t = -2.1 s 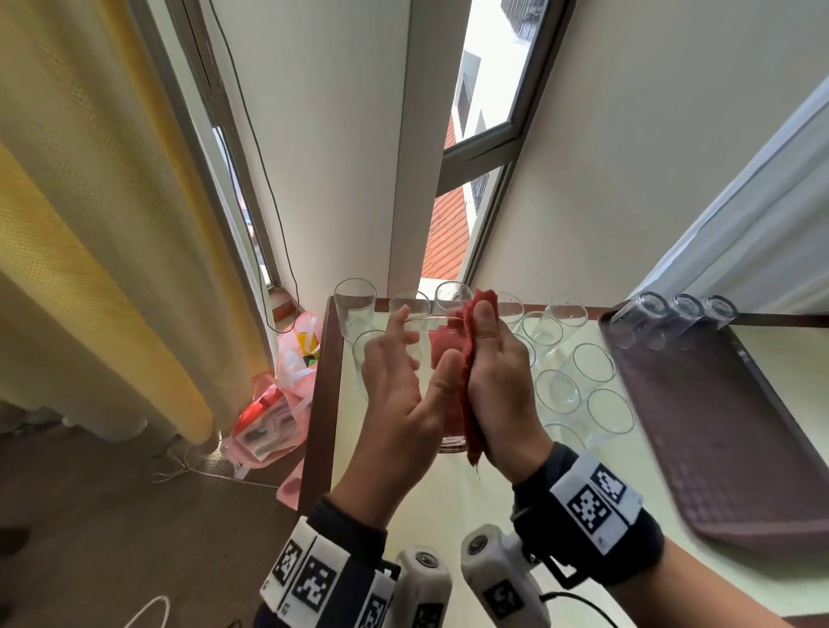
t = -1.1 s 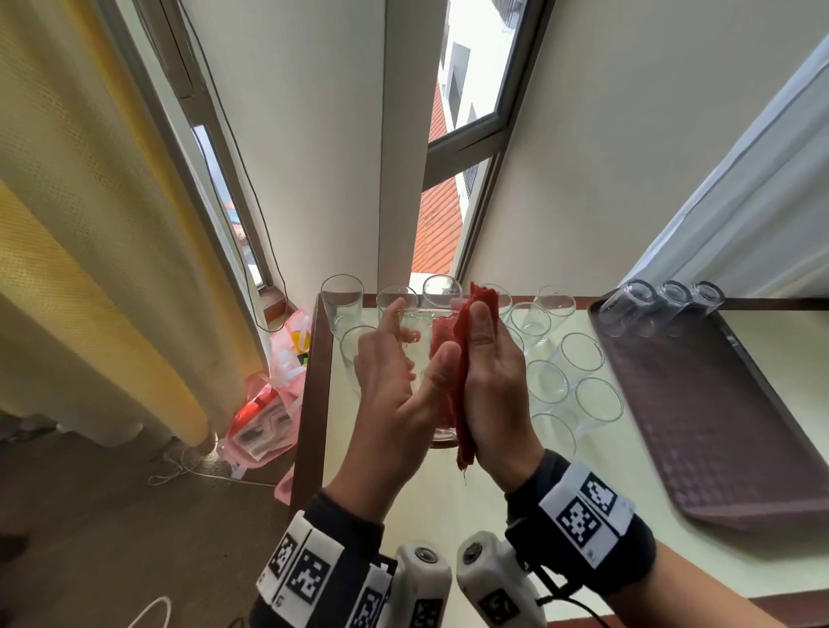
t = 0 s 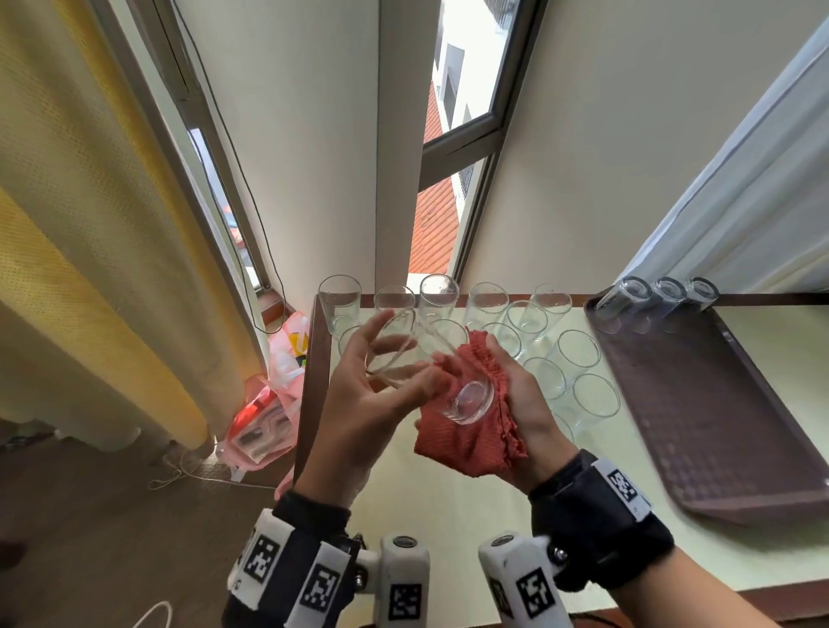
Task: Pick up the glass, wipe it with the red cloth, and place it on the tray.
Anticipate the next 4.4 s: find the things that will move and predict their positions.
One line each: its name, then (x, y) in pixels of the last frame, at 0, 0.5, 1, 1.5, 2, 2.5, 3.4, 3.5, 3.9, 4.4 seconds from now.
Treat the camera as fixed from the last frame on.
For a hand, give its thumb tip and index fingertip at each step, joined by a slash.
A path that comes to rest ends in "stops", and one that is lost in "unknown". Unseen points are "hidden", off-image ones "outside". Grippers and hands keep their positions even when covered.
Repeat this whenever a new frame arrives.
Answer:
red cloth: (469, 414) (474, 370) (477, 370) (459, 402) (494, 397) (466, 381) (454, 394) (450, 402) (442, 464) (431, 521)
clear drinking glass: (431, 370) (415, 387) (421, 384) (416, 357) (417, 361) (430, 409) (394, 422) (384, 431) (300, 435) (356, 459)
left hand: (439, 381)/(397, 311) (421, 354)/(411, 350) (452, 353)/(417, 342) (464, 385)/(432, 323) (452, 403)/(404, 321) (483, 453)/(444, 385) (446, 449)/(402, 383) (433, 457)/(394, 391) (343, 431)/(295, 386) (389, 474)/(359, 410)
right hand: (484, 333)/(430, 357) (458, 341)/(449, 343) (470, 325)/(457, 333) (464, 328)/(437, 341) (505, 343)/(490, 340) (452, 367)/(433, 337) (431, 392)/(431, 346) (424, 400)/(421, 360) (423, 467)/(416, 462) (389, 589)/(386, 498)

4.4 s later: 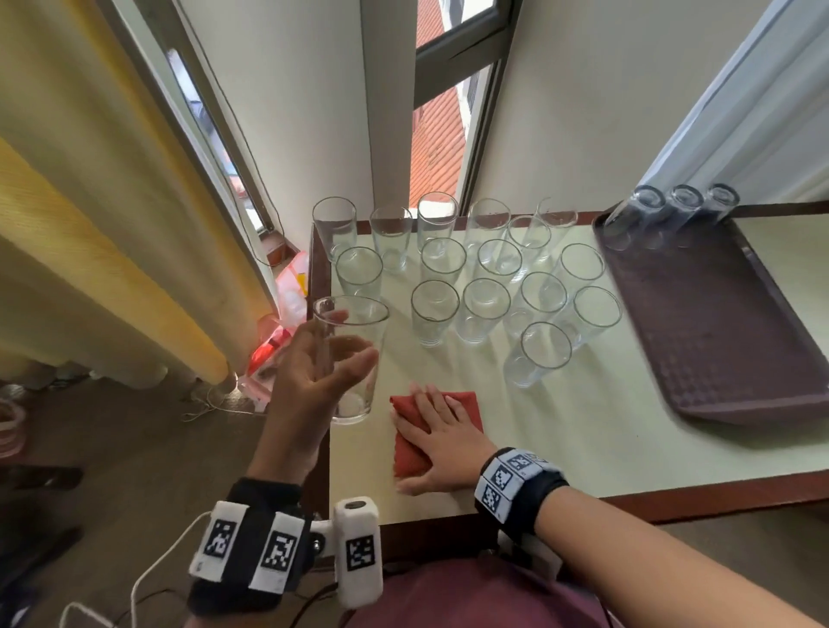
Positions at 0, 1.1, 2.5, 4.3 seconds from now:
clear drinking glass: (350, 357) hidden hidden (762, 206)

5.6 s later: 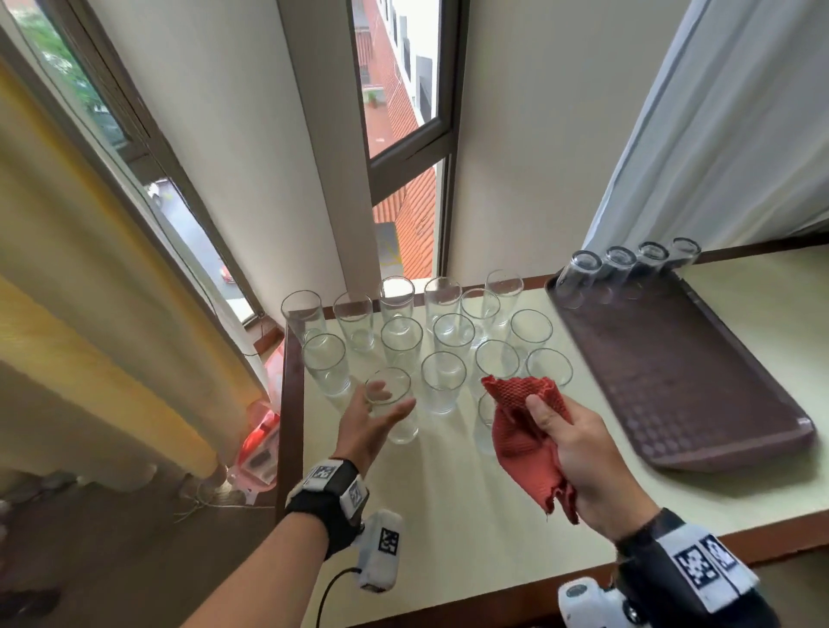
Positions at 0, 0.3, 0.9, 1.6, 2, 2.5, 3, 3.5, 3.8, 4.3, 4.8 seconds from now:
red cloth: (528, 440) (535, 376) (605, 292) (592, 332) (558, 334) (529, 321) (549, 332) (558, 334) (551, 362) (547, 393) (548, 416)
clear drinking glass: (392, 404) (437, 397) (576, 352) (560, 374) (543, 378) (523, 353) (540, 365) (545, 366) (528, 368) (510, 396) (501, 401)
left hand: (418, 400)/(389, 386) (445, 353)/(426, 353) (605, 290)/(583, 312) (605, 312)/(534, 296) (581, 321)/(525, 304) (554, 300)/(510, 276) (565, 305)/(524, 280) (570, 313)/(527, 285) (561, 315)/(511, 290) (517, 338)/(469, 313) (512, 347)/(473, 317)
right hand: (528, 398)/(511, 396) (543, 336)/(511, 337) (618, 277)/(589, 236) (604, 320)/(569, 272) (575, 301)/(532, 286) (541, 289)/(504, 275) (556, 282)/(519, 274) (566, 302)/(523, 278) (546, 327)/(515, 283) (543, 357)/(516, 299) (546, 380)/(519, 318)

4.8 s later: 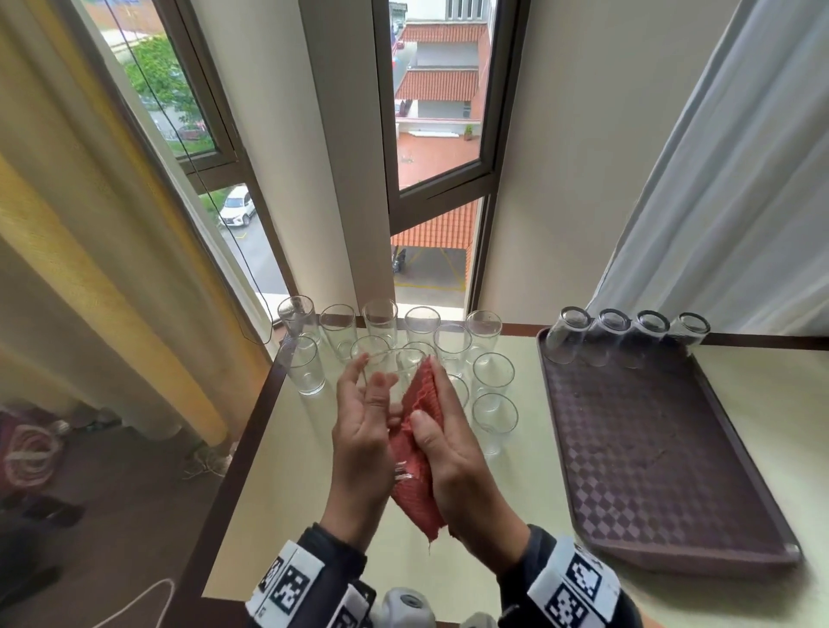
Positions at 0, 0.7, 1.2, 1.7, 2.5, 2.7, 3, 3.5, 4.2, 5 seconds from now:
red cloth: (416, 447) (430, 386) (421, 411) (426, 476) (434, 420) (440, 398) (436, 421) (452, 469) (455, 397) (400, 378)
clear drinking glass: (391, 425) (416, 414) (404, 416) (398, 398) (396, 421) (391, 419) (396, 405) (428, 403) (426, 419) (366, 404)
left hand: (382, 374)/(375, 342) (419, 367)/(394, 339) (413, 376)/(376, 341) (412, 387)/(358, 338) (408, 393)/(394, 394) (399, 389)/(385, 391) (422, 412)/(383, 362) (467, 430)/(436, 365) (451, 451)/(452, 372) (398, 432)/(381, 353)
right hand: (413, 411)/(425, 353) (436, 357)/(430, 320) (420, 370)/(412, 344) (456, 398)/(416, 397) (443, 370)/(434, 397) (442, 368)/(432, 391) (444, 367)/(428, 386) (460, 383)/(439, 387) (446, 425)/(445, 362) (389, 406)/(380, 356)

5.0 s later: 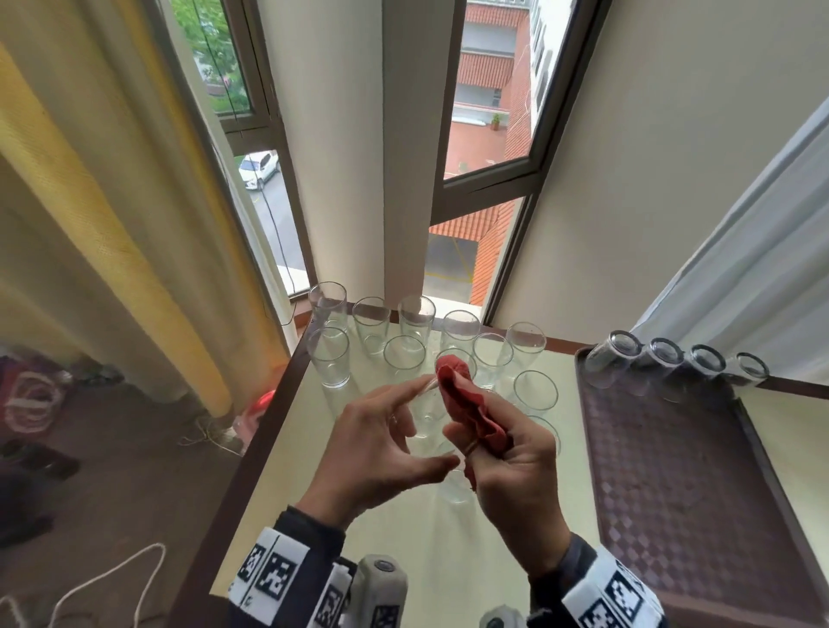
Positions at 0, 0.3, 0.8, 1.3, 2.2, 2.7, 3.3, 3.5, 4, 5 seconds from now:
red cloth: (470, 408) (425, 423) (394, 477) (356, 489) (381, 508) (381, 508) (381, 508) (381, 508) (381, 508) hidden
clear drinking glass: (421, 427) (368, 442) (287, 436) (274, 432) (425, 470) (612, 483) hidden hidden hidden (621, 392)
left hand: (459, 466)/(439, 370) (411, 473)/(389, 379) (324, 448)/(299, 374) (305, 448)/(297, 374) (446, 498)/(442, 425) (628, 538)/(589, 449) unknown
right hand: (447, 433)/(451, 381) (416, 439)/(412, 394) (387, 451)/(377, 459) (334, 528)/(356, 478) (445, 517)/(414, 477) (674, 508)/(602, 478) unknown

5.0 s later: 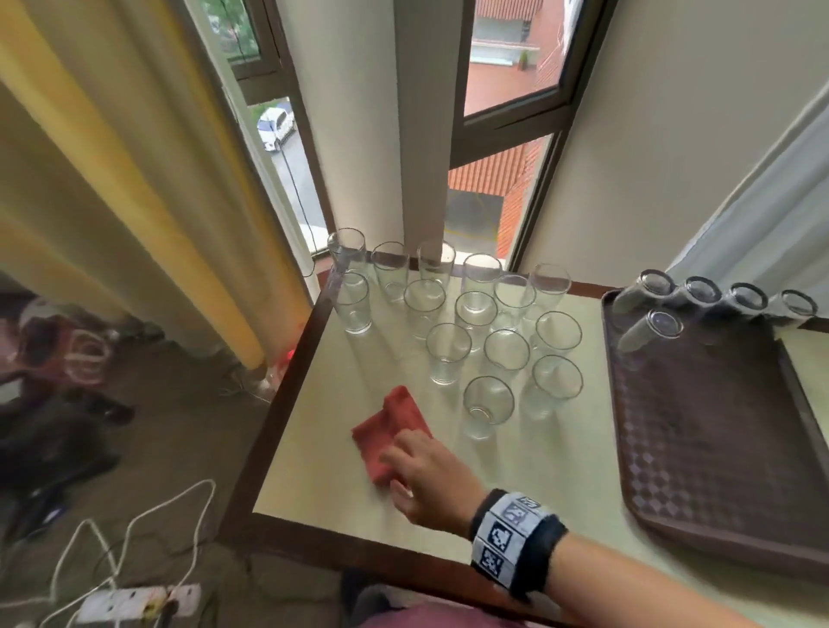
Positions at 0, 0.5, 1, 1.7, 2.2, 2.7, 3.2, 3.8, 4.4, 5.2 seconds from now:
red cloth: hidden hidden hidden (415, 409) (435, 418) (427, 465) (488, 396) (525, 378) (525, 388) (534, 390)
clear drinking glass: (351, 302) (351, 302) (351, 302) (351, 302) (346, 327) (339, 377) (408, 377) (490, 401) (499, 387) (510, 388)

